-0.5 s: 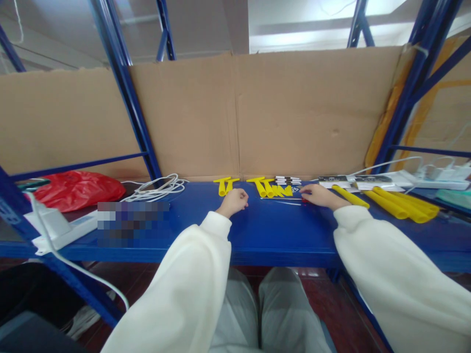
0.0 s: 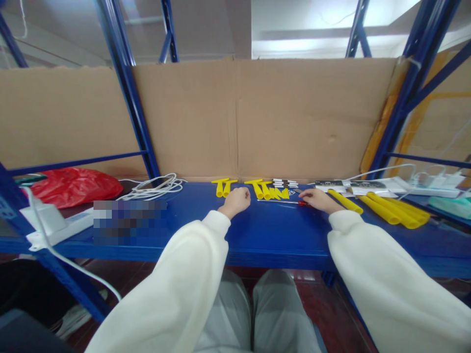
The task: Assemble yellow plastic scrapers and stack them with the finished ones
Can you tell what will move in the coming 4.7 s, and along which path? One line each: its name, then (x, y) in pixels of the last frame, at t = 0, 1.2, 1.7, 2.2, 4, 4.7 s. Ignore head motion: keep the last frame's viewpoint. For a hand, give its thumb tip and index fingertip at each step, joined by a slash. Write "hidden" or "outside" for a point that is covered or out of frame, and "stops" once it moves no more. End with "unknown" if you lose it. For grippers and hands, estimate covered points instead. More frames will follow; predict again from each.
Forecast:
yellow T-shaped scraper handle: (257, 189) (249, 187) hidden hidden (240, 203) (241, 204)

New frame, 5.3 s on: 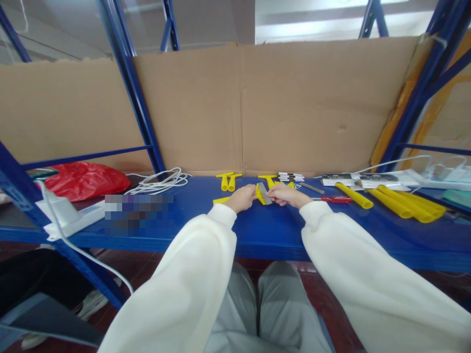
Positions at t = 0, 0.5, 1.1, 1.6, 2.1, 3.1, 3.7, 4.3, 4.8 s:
metal scraper blade: (265, 194) (265, 193) (275, 196) (275, 194) (273, 191) (266, 193) (266, 196) (266, 200) (267, 201)
left hand: (255, 196)/(255, 196) (256, 195)/(263, 193) (264, 196)/(272, 193) (261, 195)/(272, 190) (255, 193)/(268, 187) (256, 195)/(263, 192) (257, 197)/(264, 196) (259, 200)/(263, 200) (259, 200)/(262, 202)
right hand: (261, 194)/(270, 196) (264, 195)/(272, 197) (265, 184)/(274, 188) (265, 180)/(274, 187) (264, 180)/(274, 188) (295, 187)/(293, 190) (289, 191)/(292, 188) (291, 190)/(290, 187) (293, 190)/(292, 185)

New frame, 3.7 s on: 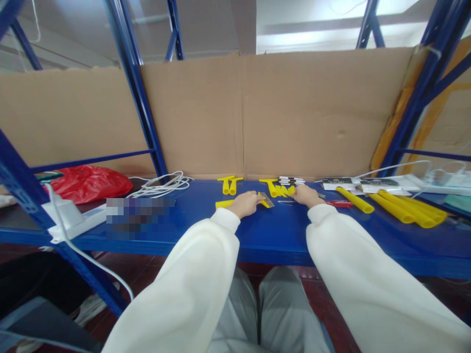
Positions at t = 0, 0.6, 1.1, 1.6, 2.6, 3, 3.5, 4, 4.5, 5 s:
yellow plastic clamp plate: (291, 191) (290, 190) (291, 191) (290, 187) (281, 192) (275, 201) (270, 204) (270, 205) (269, 202) (269, 199)
right hand: (290, 195)/(293, 192) (292, 195)/(291, 191) (294, 194)/(293, 189) (290, 193)/(291, 190) (280, 184)/(278, 186) (271, 196)/(272, 194) (266, 195)/(274, 196) (263, 197)/(273, 198) (273, 192)/(275, 190) (265, 196)/(268, 198)

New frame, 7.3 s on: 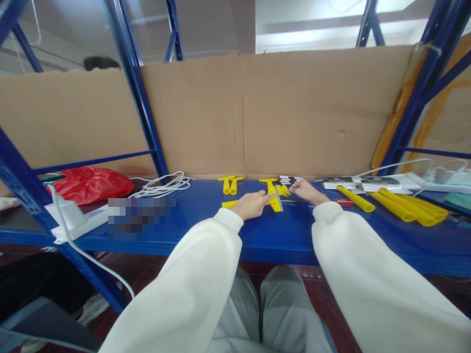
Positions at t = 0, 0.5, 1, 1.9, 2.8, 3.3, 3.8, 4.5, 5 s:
small silver screw: (290, 189) (275, 192) (275, 193) (275, 194) (275, 193) hidden hidden hidden hidden
right hand: (289, 189)/(288, 192) (275, 190)/(275, 194) (274, 192)/(275, 193) (274, 191)/(274, 193) (275, 191)/(274, 194) (273, 191)/(273, 192) (272, 192)/(274, 192) (268, 198)/(267, 195) (267, 200)/(267, 199)

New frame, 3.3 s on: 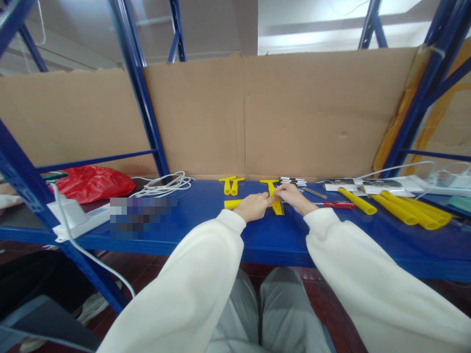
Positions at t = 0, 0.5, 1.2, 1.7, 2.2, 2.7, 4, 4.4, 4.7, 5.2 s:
yellow T-shaped scraper handle: (253, 204) (253, 204) (251, 200) (250, 201) (247, 199) (242, 199) (244, 210) stops
yellow plastic clamp plate: (277, 206) (277, 206) (274, 197) (272, 198) (271, 193) (265, 188) (255, 191) stops
small silver screw: hidden hidden hidden hidden hidden hidden hidden hidden (296, 188) (284, 191)
left hand: (266, 204)/(277, 197) (265, 204)/(277, 198) (262, 199)/(270, 190) (261, 201)/(269, 189) (258, 196)/(265, 185) (256, 193)/(262, 184) (259, 198)/(255, 195) stops
right hand: (274, 192)/(274, 194) (273, 193)/(275, 193) (269, 199)/(268, 196) (268, 201)/(268, 200) (267, 194)/(267, 195) (308, 194)/(301, 188) (303, 195)/(302, 193) unknown

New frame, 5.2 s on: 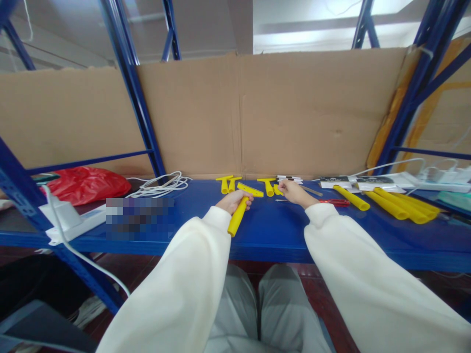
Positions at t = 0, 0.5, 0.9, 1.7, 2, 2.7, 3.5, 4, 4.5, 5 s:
small silver screw: (280, 189) (277, 191) (277, 191) (279, 191) (277, 190) (264, 189) (262, 189) (262, 189) hidden hidden
right hand: (282, 189)/(278, 192) (280, 191)/(275, 194) (281, 191)/(275, 194) (281, 192)/(277, 193) (278, 191)/(275, 192) (262, 192)/(263, 189) stops

